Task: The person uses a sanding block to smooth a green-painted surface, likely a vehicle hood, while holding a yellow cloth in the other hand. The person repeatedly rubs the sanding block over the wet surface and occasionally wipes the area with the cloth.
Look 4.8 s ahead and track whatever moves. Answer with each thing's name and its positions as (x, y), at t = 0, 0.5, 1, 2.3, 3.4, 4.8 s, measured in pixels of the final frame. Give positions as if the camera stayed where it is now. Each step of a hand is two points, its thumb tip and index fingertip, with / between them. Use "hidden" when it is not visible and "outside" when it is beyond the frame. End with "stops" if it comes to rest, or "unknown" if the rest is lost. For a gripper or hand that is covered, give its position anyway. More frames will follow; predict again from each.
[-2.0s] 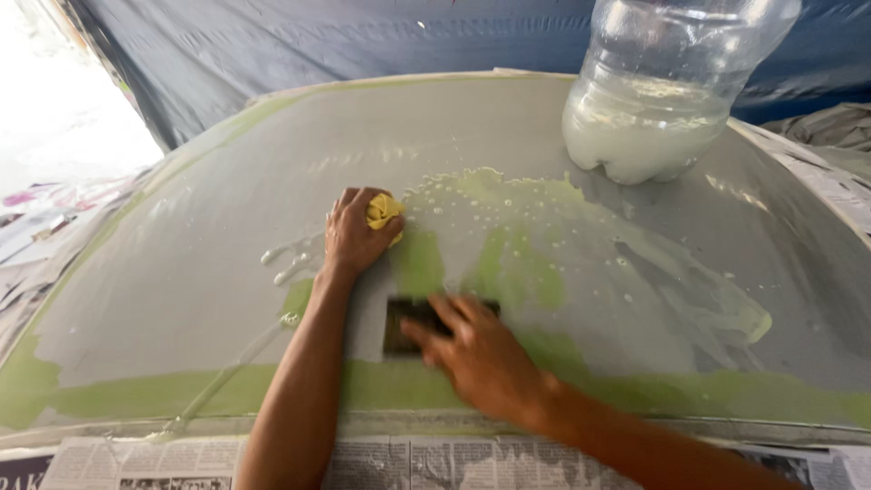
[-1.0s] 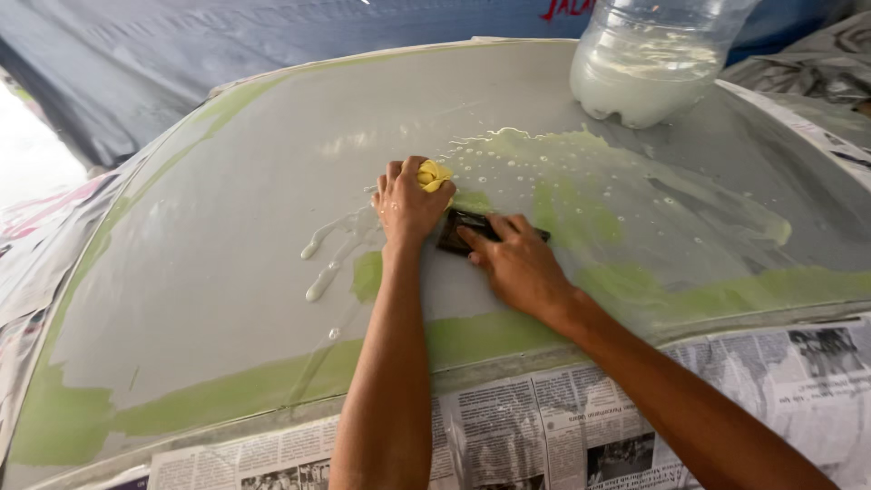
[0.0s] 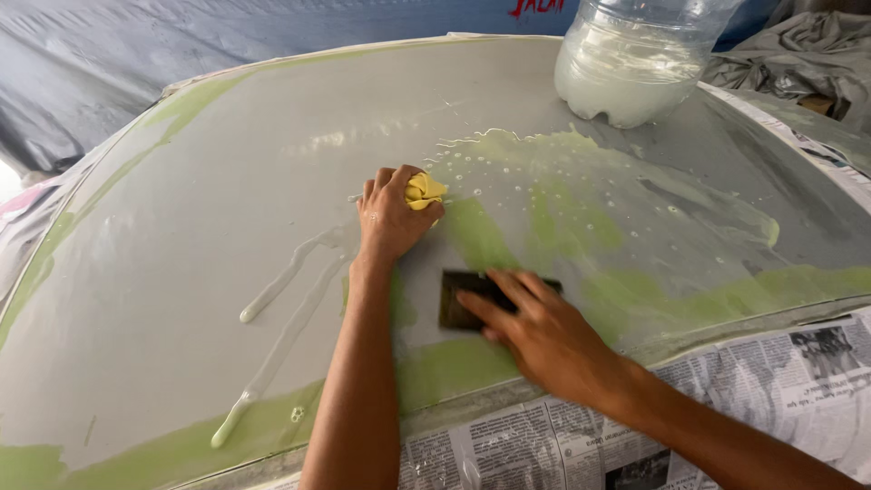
dark sanding block: (497, 302) (489, 310) (489, 255) (504, 300) (487, 281) (491, 270)
yellow cloth: (423, 192) (415, 197) (422, 218) (384, 195) (376, 198) (393, 198)
left hand: (437, 210)/(420, 177) (431, 221)/(413, 180) (437, 241)/(423, 202) (418, 215)/(358, 165) (401, 226)/(342, 177) (412, 215)/(387, 173)
right hand: (486, 335)/(470, 297) (480, 336)/(454, 307) (477, 285)/(462, 253) (504, 327)/(478, 296) (484, 309)/(463, 284) (486, 298)/(459, 276)

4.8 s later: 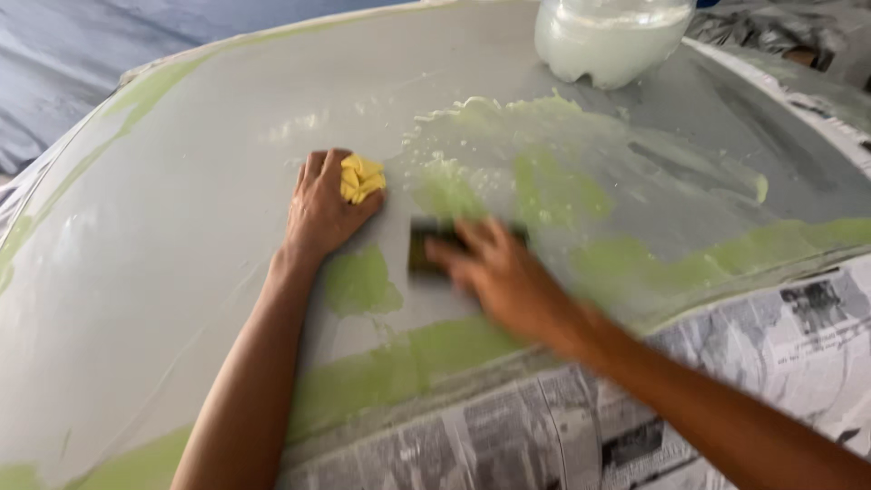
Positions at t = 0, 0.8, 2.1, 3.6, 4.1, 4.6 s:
dark sanding block: (467, 249) (498, 277) (521, 254) (510, 239) stops
left hand: (381, 195)/(350, 151) (383, 196)/(351, 147) (409, 208)/(344, 129) (401, 205)/(336, 132) stops
right hand: (463, 278)/(434, 257) (484, 296)/(461, 267) (501, 280)/(489, 251) (503, 267)/(488, 237) (507, 274)/(492, 243) (508, 279)/(492, 248)

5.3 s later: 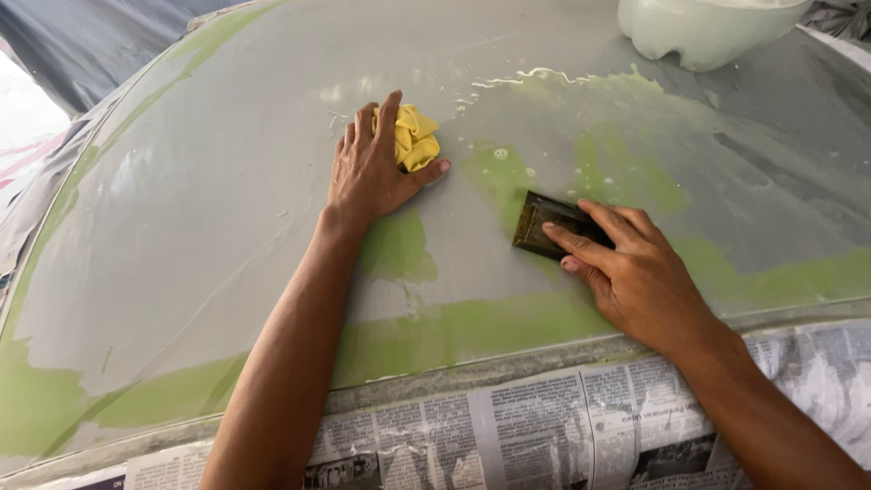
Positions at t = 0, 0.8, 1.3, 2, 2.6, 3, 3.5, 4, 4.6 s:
dark sanding block: (572, 230) (575, 230) (579, 231) (577, 226) (572, 236) (574, 244) (580, 243) (551, 207) (555, 294)
yellow cloth: (412, 137) (415, 138) (419, 136) (415, 129) (408, 134) (408, 143) (406, 141) (405, 142) (456, 171)
left hand: (446, 170)/(391, 96) (450, 170)/(397, 93) (452, 169)/(403, 92) (445, 161)/(395, 88) (430, 167)/(390, 100) (427, 176)/(386, 114) (425, 175)/(384, 114) (426, 174)/(388, 116) (463, 205)/(455, 163)
right hand: (562, 267)/(549, 232) (564, 266)/(551, 233) (567, 266)/(553, 234) (568, 264)/(553, 227) (547, 270)/(540, 230) (556, 280)/(546, 241) (555, 278)/(549, 232) (534, 243)/(519, 209) (537, 303)/(515, 268)

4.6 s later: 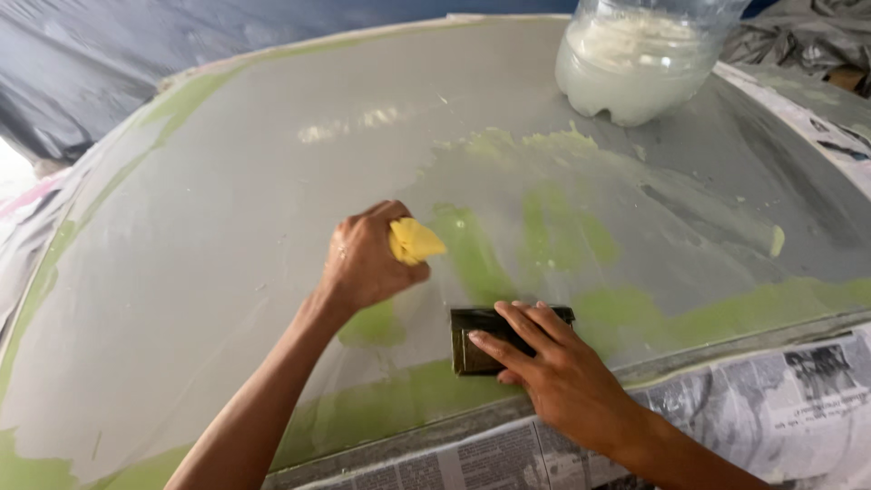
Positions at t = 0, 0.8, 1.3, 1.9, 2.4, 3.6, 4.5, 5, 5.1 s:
dark sanding block: (509, 339) (510, 313) (465, 246) (506, 324) (480, 275) (509, 327) (478, 261) (486, 352) (480, 316)
yellow cloth: (412, 241) (380, 185) (378, 175) stops
left hand: (423, 264)/(413, 227) (400, 207)/(332, 135) (408, 205)/(321, 163) (409, 208)/(337, 166) (407, 214)/(340, 170) (411, 211)/(339, 167) (479, 319)/(473, 208) (490, 380)/(482, 328) (475, 341)/(479, 313)
right hand: (494, 347)/(472, 317) (501, 344)/(478, 307) (452, 271)/(438, 245) (499, 349)/(473, 317) (468, 305)/(450, 276) (504, 362)/(480, 326) (480, 300)/(487, 233) (509, 380)/(496, 333) (504, 341)/(489, 301)

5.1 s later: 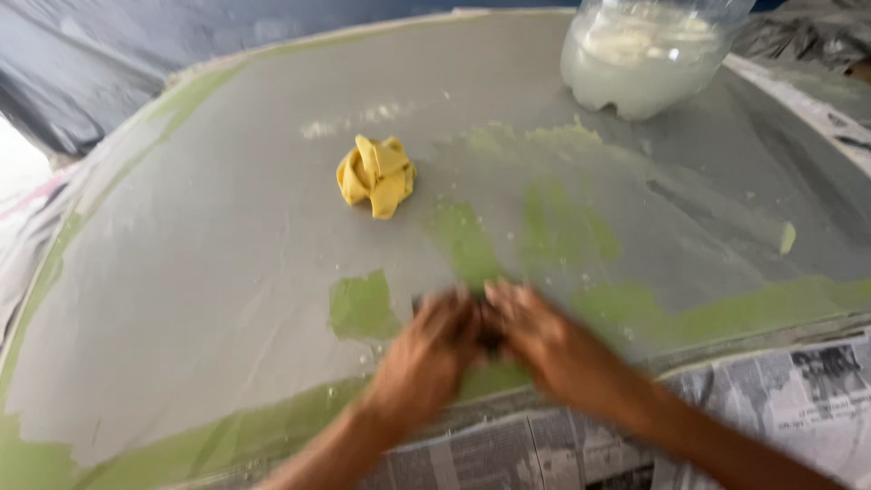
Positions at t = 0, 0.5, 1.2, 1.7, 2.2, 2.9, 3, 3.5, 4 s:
dark sanding block: (476, 323) (472, 271) (472, 279) (488, 351) (476, 288) (470, 277) (481, 341) (456, 263) (468, 289)
left hand: (470, 348)/(476, 319) (469, 302)/(473, 275) (473, 304)/(469, 275) (484, 376)/(490, 344) (475, 321)/(485, 289) (470, 312)/(469, 276) (473, 356)/(479, 310) (448, 299)/(454, 275) (457, 320)/(467, 289)
right hand: (501, 348)/(487, 307) (494, 306)/(484, 269) (499, 309)/(484, 277) (515, 373)/(501, 330) (495, 318)/(486, 282) (494, 300)/(483, 267) (505, 345)/(490, 306) (472, 290)/(465, 255) (487, 315)/(476, 271)

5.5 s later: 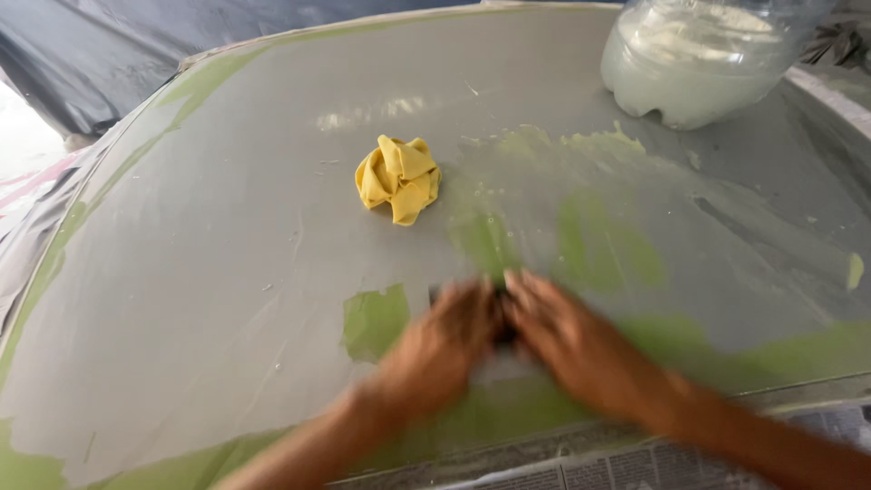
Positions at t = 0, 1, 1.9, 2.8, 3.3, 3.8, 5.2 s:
dark sanding block: (494, 313) (475, 244) (470, 246) (477, 251) (477, 233) (473, 215) (486, 235)
left hand: (473, 354)/(494, 311) (461, 265)/(469, 227) (457, 273)/(468, 239) (470, 279)/(481, 245) (472, 257)/(480, 224) (469, 242)/(468, 211) (475, 263)/(481, 233)
right hand: (526, 339)/(509, 295) (490, 263)/(485, 225) (488, 266)/(481, 234) (496, 269)/(486, 235) (488, 251)/(483, 223) (483, 229)/(479, 207) (496, 257)/(489, 224)

